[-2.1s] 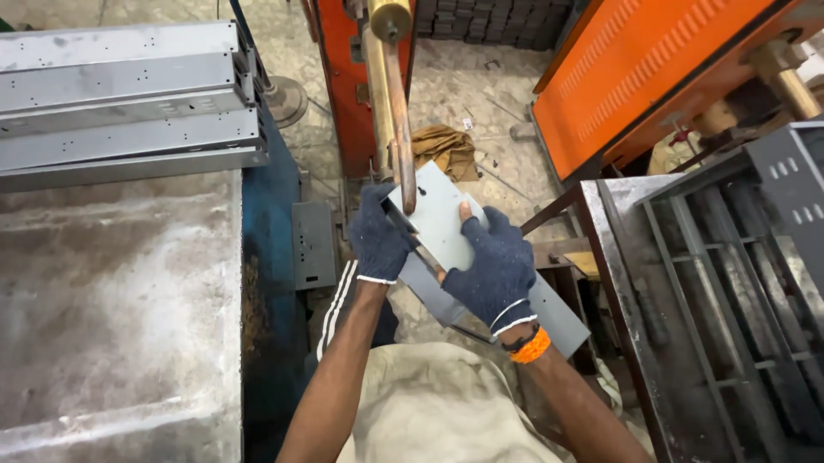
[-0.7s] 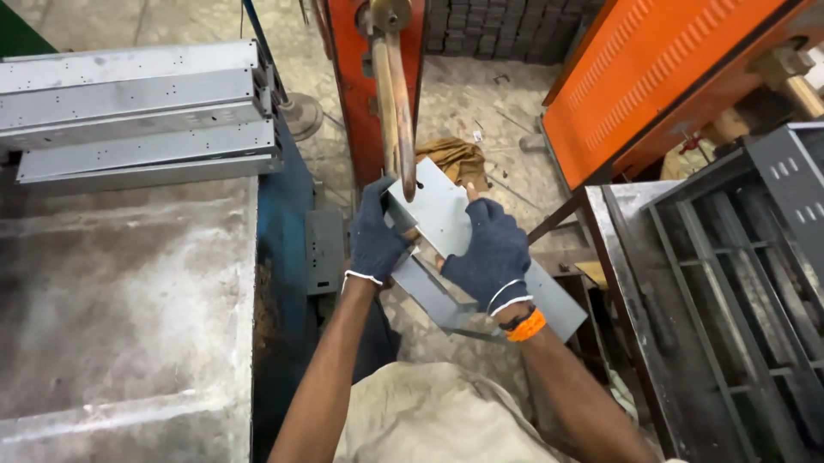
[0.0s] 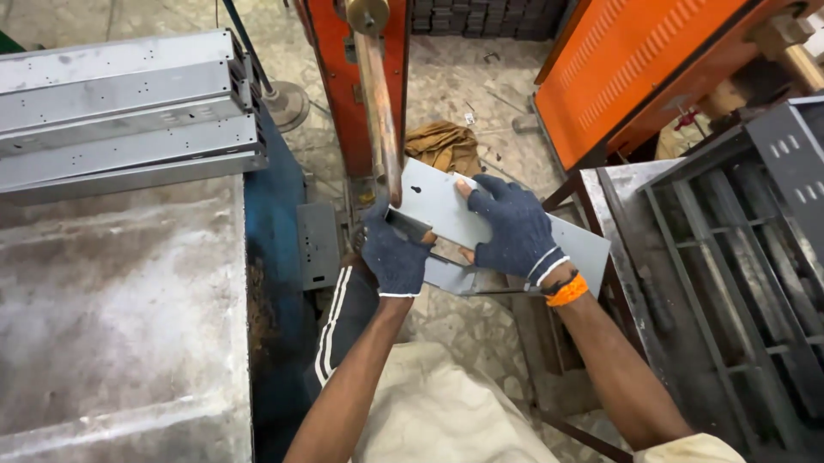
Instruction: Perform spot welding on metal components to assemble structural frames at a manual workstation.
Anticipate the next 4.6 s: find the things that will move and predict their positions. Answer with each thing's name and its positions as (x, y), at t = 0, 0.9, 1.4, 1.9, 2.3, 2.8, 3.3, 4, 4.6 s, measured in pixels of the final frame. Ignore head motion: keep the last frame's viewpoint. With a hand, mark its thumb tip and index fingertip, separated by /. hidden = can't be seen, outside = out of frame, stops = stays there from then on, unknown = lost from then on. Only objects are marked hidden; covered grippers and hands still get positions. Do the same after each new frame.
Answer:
grey sheet-metal frame: (479, 244) (462, 277) (448, 278) (456, 297) (472, 289) (479, 272) (471, 257) (472, 253) (464, 273)
small flat metal strip: (408, 225) (403, 228) (406, 227) (400, 251) (408, 251) (412, 227) (406, 222) stops
left hand: (438, 232)/(388, 203) (428, 239)/(394, 195) (424, 239)/(403, 192) (425, 268)/(398, 215) (436, 261)/(397, 212) (434, 240)/(402, 197) (429, 232)/(393, 193) (426, 233)/(390, 194) (425, 238)/(397, 195)
right hand: (467, 252)/(460, 182) (446, 276)/(464, 210) (424, 269)/(486, 205) (432, 288)/(484, 214) (445, 286)/(483, 198) (447, 264)/(482, 183) (439, 252)/(467, 168) (446, 245)/(464, 168) (436, 266)/(472, 185)

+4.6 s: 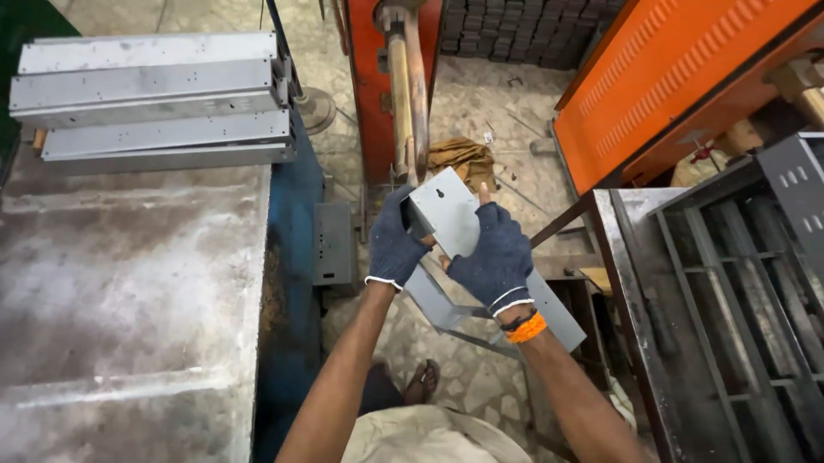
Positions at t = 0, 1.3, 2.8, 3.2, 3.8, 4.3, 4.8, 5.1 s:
grey sheet-metal frame: (471, 270) (504, 352) (411, 295) (420, 317) (395, 333) (373, 358) (364, 341) (353, 318)
small flat metal strip: (417, 221) (409, 269) hidden hidden (325, 223) (377, 276) (348, 247) (346, 224)
left hand: (436, 234)/(413, 190) (407, 293)/(401, 281) (473, 297)/(471, 295) (454, 304)/(456, 294) (307, 231)/(313, 240) (367, 282)/(363, 300) (342, 258)/(343, 273) (335, 234)/(343, 255)
right hand: (444, 260)/(487, 184) (463, 339)/(513, 266) (456, 333)/(461, 321) (443, 345)/(449, 324) (443, 355)/(446, 336) (454, 352)/(455, 326) (439, 318)/(454, 268) (418, 306)/(450, 240)

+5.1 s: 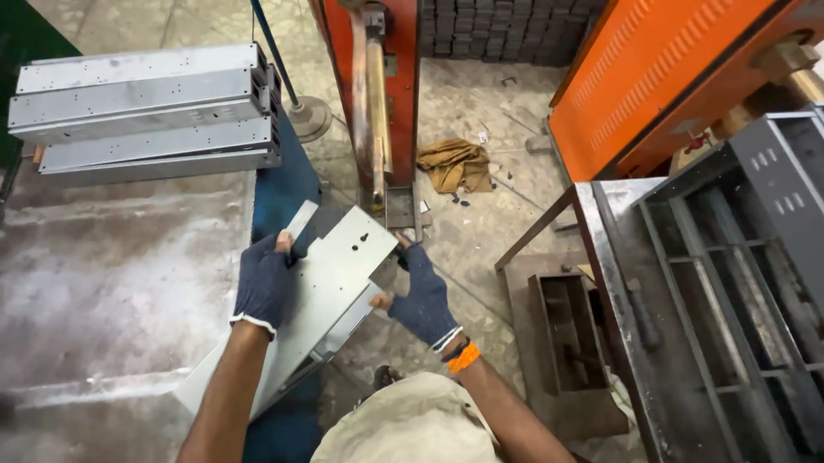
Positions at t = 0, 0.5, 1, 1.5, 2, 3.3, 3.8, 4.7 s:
grey sheet-metal frame: (303, 311) (317, 262) (326, 245) (318, 241) (328, 244) (333, 245) (331, 241) (334, 248)
small flat metal strip: (299, 221) (312, 166) (318, 154) (339, 210) (406, 194) (388, 189) (385, 186) (392, 193)
left hand: (286, 231)/(297, 251) (295, 175)/(306, 199) (306, 165)/(316, 188) (316, 210)/(322, 212) (334, 199)/(322, 163) (348, 185)/(338, 166) stops
right hand: (365, 299)/(399, 233) (352, 233)/(396, 176) (366, 218)/(401, 164) (356, 223)/(380, 208) (417, 201)/(414, 205) (399, 171)/(395, 158) (394, 155)/(385, 152) (371, 197)/(398, 161)

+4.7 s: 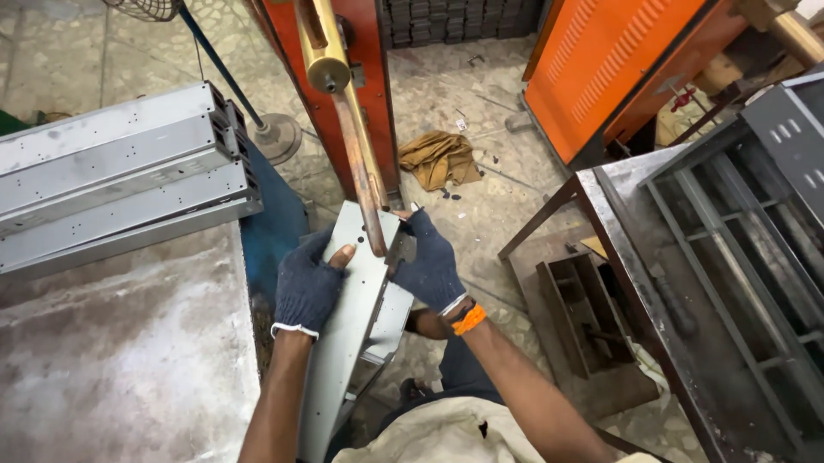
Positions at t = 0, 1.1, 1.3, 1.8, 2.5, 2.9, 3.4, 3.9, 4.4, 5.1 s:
grey sheet-metal frame: (350, 322) (340, 328) (342, 327) (341, 328) (341, 330) (338, 330) (328, 326) (326, 323) (327, 319) (335, 314)
small flat metal strip: (399, 248) (391, 259) (393, 256) (392, 258) (393, 261) (392, 260) (389, 264) (391, 265) (387, 259) (392, 245)
left hand: (351, 248)/(330, 230) (348, 254)/(333, 236) (350, 253)/(332, 237) (347, 256)/(331, 241) (348, 258)/(332, 239) (349, 257)/(333, 241) (346, 256)/(334, 247) (348, 257)/(335, 245) (347, 252)/(340, 235) (354, 239)/(336, 218)
right hand: (378, 256)/(399, 212) (377, 267)/(391, 220) (378, 265)/(393, 223) (393, 235)/(385, 224) (397, 239)/(393, 224) (372, 267)/(392, 222) (374, 264)/(393, 227) (371, 264)/(393, 228) (376, 263)/(392, 221) (379, 247)/(397, 207)

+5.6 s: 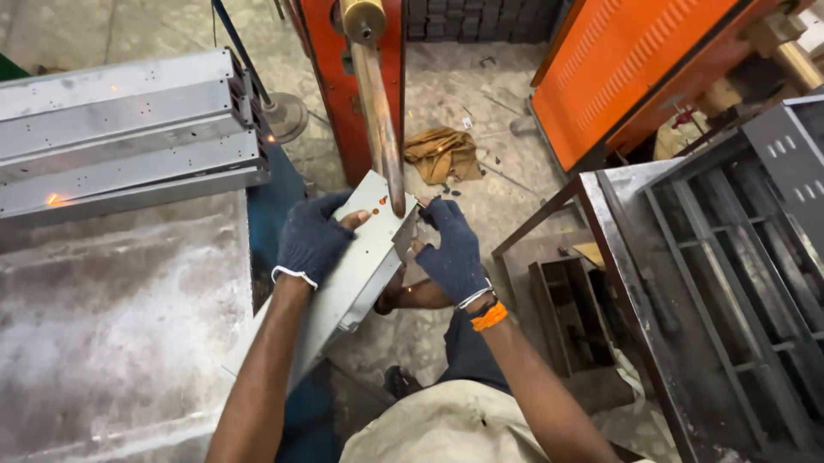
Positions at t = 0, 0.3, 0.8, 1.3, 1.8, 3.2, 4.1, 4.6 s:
grey sheet-metal frame: (330, 286) (325, 287) (323, 289) (309, 274) (305, 265) (359, 340) (400, 375) (428, 345)
small flat metal strip: (407, 231) (406, 240) (405, 244) (396, 253) (396, 253) (439, 246) (432, 268) (404, 262)
left hand: (370, 213)/(354, 198) (371, 218)/(354, 207) (371, 222)/(356, 205) (368, 202)/(343, 205) (370, 205)/(341, 205) (363, 240)/(358, 264) (433, 292)/(427, 288) (414, 287)/(419, 293)
right hand: (414, 244)/(421, 197) (418, 247)/(423, 207) (422, 256)/(425, 217) (416, 266)/(422, 225) (415, 272)/(421, 231) (441, 243)/(440, 237) (495, 266)/(482, 250) (494, 323)/(493, 296)

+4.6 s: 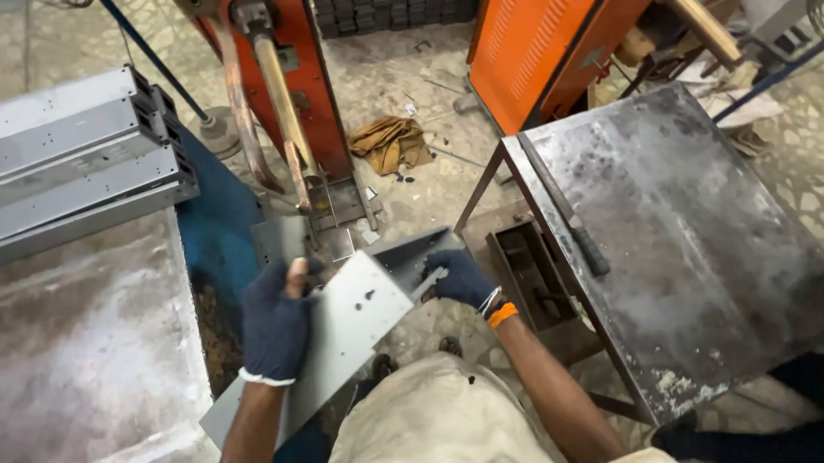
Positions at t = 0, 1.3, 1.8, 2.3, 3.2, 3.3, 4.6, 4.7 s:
grey sheet-metal frame: (350, 322) (525, 331) (705, 260) (795, 178) (791, 171) (795, 167) outside outside
small flat metal strip: (292, 240) (265, 341) (441, 251) (529, 209) (645, 189) (648, 186) (595, 172) (581, 178)
left hand: (302, 262)/(317, 269) (280, 347)/(294, 322) (454, 262)/(460, 253) (541, 222)/(541, 224) (648, 199)/(648, 214) (650, 199)/(650, 212) (601, 181)/(606, 181) (588, 183)/(589, 176)
right hand: (426, 293)/(423, 267) (492, 294)/(558, 285) (654, 211)/(698, 214) (707, 137)/(742, 119) (743, 152)/(776, 141) (745, 148)/(778, 138) (587, 196)/(601, 173) (563, 223)/(572, 203)

